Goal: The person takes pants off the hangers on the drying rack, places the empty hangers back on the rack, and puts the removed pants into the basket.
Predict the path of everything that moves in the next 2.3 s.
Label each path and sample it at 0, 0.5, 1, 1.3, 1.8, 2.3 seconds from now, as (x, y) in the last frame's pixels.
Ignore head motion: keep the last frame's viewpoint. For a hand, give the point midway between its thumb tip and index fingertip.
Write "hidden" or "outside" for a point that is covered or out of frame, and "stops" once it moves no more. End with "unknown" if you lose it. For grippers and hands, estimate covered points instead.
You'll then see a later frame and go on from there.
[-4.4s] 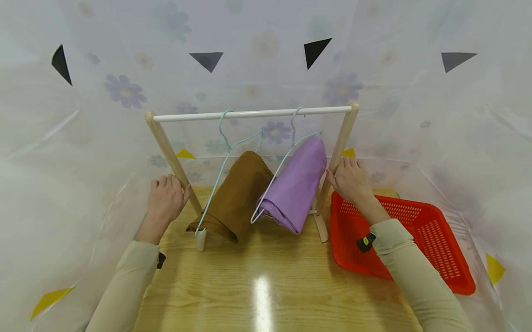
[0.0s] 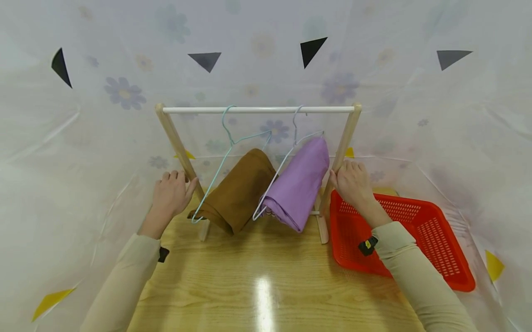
left hand: (192, 182) (196, 181) (209, 185) (215, 186) stops

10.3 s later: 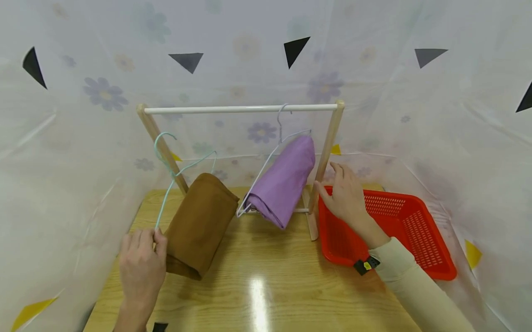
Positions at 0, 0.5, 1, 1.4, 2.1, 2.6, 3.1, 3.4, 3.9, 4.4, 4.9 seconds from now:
right hand: (327, 174) (315, 192) (286, 223) (258, 242) (238, 237) (234, 225) (232, 219) (227, 219) (223, 221) (216, 221) (216, 221)

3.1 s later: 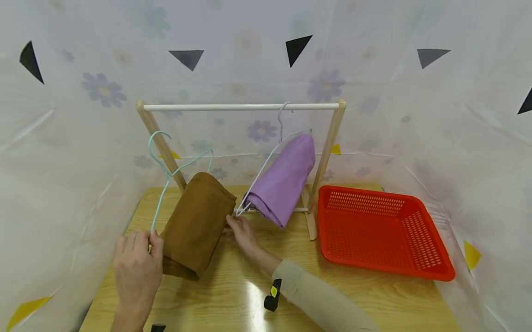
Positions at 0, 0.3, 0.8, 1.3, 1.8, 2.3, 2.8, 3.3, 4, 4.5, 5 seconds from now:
brown pants: (197, 224) (196, 224) (198, 224) (197, 223) (200, 223) (199, 223) (196, 220) (193, 218) (190, 219) (191, 212) (196, 204)
right hand: (231, 218) (226, 218) (222, 220) (215, 220) (215, 220) (222, 213) (227, 208) (228, 202) (208, 198) (209, 186) (217, 177)

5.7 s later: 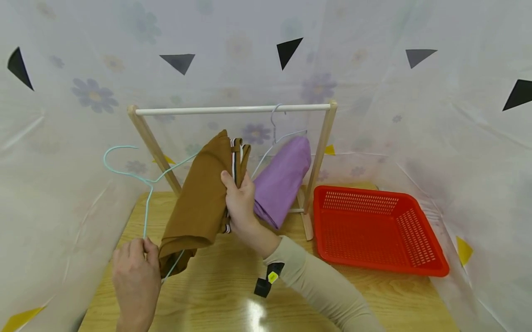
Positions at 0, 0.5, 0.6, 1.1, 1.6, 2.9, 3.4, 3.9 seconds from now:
brown pants: (202, 196) (211, 190) (213, 188) (218, 183) (221, 181) (224, 191) (231, 202) (254, 203)
right hand: (226, 168) (239, 159) (242, 158) (248, 154) (251, 153) (253, 164) (264, 174) (277, 169)

